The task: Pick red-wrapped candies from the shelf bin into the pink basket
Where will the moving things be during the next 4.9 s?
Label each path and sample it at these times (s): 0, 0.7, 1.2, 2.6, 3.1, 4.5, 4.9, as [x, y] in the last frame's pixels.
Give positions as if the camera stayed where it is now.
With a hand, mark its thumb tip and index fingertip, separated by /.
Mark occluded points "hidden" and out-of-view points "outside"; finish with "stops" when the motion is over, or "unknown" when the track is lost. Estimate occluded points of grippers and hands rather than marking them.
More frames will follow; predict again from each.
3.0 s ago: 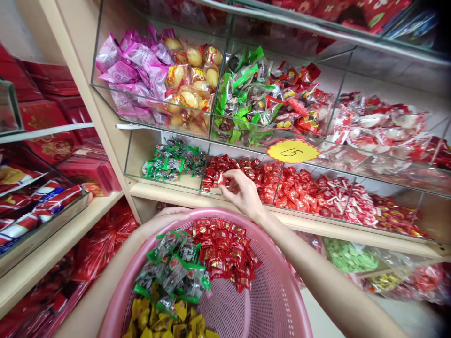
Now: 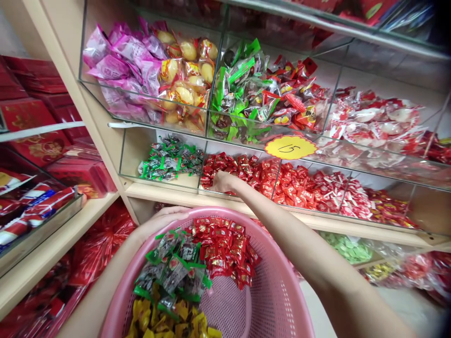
pink plastic basket: [207, 286] [206, 287] [205, 287] [208, 274] [206, 278] [205, 283] [206, 282]
red-wrapped candy: [214, 181] [248, 222] [251, 244] hidden hidden hidden hidden
red-wrapped candy: hidden hidden hidden hidden [214, 185] [250, 235] [249, 235]
right hand: [208, 192]/[215, 189] [249, 224]/[249, 223] [258, 245]/[260, 249] [203, 193]/[211, 182] [215, 190]/[222, 188] [256, 244]/[254, 239] [252, 236]/[253, 232]

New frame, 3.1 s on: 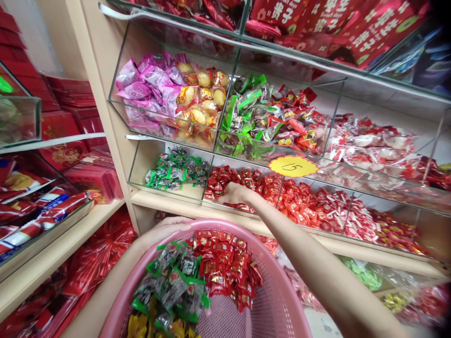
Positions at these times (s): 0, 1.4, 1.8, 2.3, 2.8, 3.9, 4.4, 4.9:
red-wrapped candy: [218, 197] [252, 252] [252, 251] hidden hidden hidden hidden hidden
red-wrapped candy: hidden hidden hidden hidden [243, 199] [248, 197] [227, 254] hidden
right hand: [219, 202]/[226, 201] [259, 261]/[257, 256] [255, 252]/[256, 248] [250, 207]/[244, 207] [245, 207]/[245, 209] [252, 203]/[246, 201] [235, 258]/[226, 258] [241, 277]/[234, 277]

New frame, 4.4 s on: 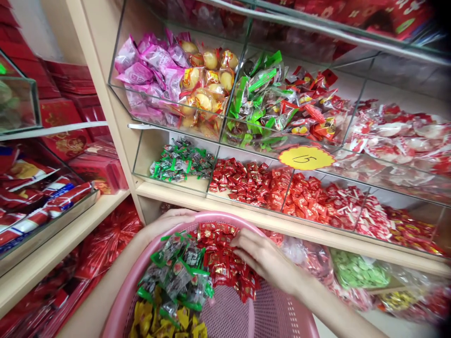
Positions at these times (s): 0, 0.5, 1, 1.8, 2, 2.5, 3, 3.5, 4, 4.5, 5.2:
pink plastic basket: [211, 289] [212, 291] [211, 293] [210, 294] [210, 294] [209, 293] [209, 295] [210, 294] [210, 297] stops
red-wrapped candy: hidden hidden hidden hidden hidden hidden [245, 195] [250, 195] [249, 237] hidden hidden
right hand: [240, 251]/[230, 251] [245, 270]/[238, 269] [239, 280]/[243, 285] [237, 268]/[237, 272] [236, 265]/[239, 269] [239, 205]/[242, 205] [237, 203]/[247, 202] [253, 202]/[248, 195] [255, 248]/[245, 228] [224, 271]/[209, 258] [225, 261]/[204, 245]

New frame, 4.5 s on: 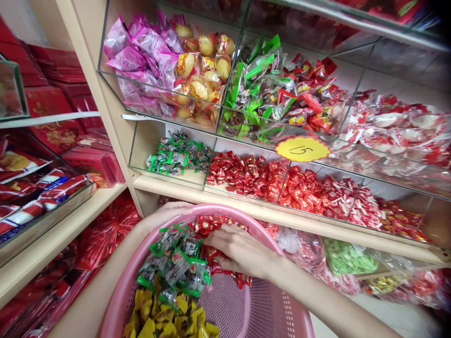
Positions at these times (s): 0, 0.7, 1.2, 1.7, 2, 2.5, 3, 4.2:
right hand: [221, 260]/[207, 247] [222, 250]/[201, 235] [210, 253]/[214, 248] [212, 248]/[214, 248] [216, 284]/[219, 288] [207, 284]/[204, 285] [220, 247]/[220, 252] [241, 186]/[242, 184]

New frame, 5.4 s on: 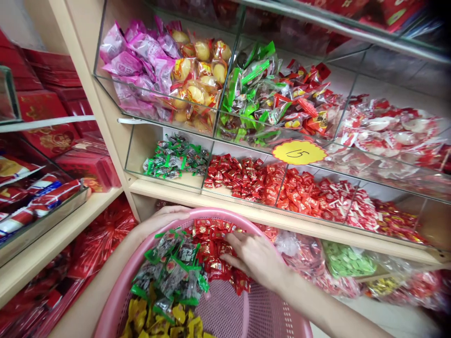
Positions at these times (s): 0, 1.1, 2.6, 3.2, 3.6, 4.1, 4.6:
pink plastic basket: [204, 286] [204, 289] [202, 293] stops
red-wrapped candy: hidden [251, 188] [243, 269] [244, 276] [243, 272] [242, 270] hidden
right hand: [226, 250]/[232, 245] [251, 189]/[253, 193] [254, 271]/[249, 275] [252, 275]/[251, 284] [256, 276]/[250, 279] [253, 271]/[251, 273] [260, 189]/[257, 190]

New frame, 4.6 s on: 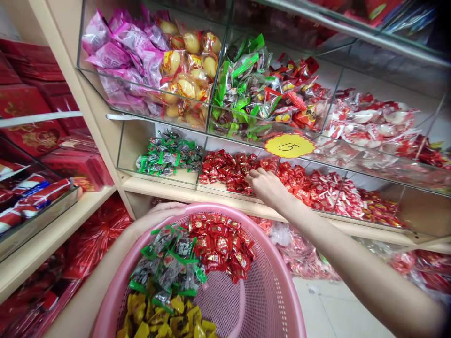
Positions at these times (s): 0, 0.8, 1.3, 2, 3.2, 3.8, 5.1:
red-wrapped candy: hidden [248, 180] [250, 262] [241, 257] [238, 258] hidden hidden
red-wrapped candy: hidden hidden hidden hidden hidden [241, 184] [220, 219]
right hand: [253, 183]/[251, 184] [253, 184]/[251, 179] [254, 265]/[252, 264] [245, 260]/[247, 266] [240, 258]/[246, 260] [242, 186]/[246, 182] [222, 222]/[225, 220]

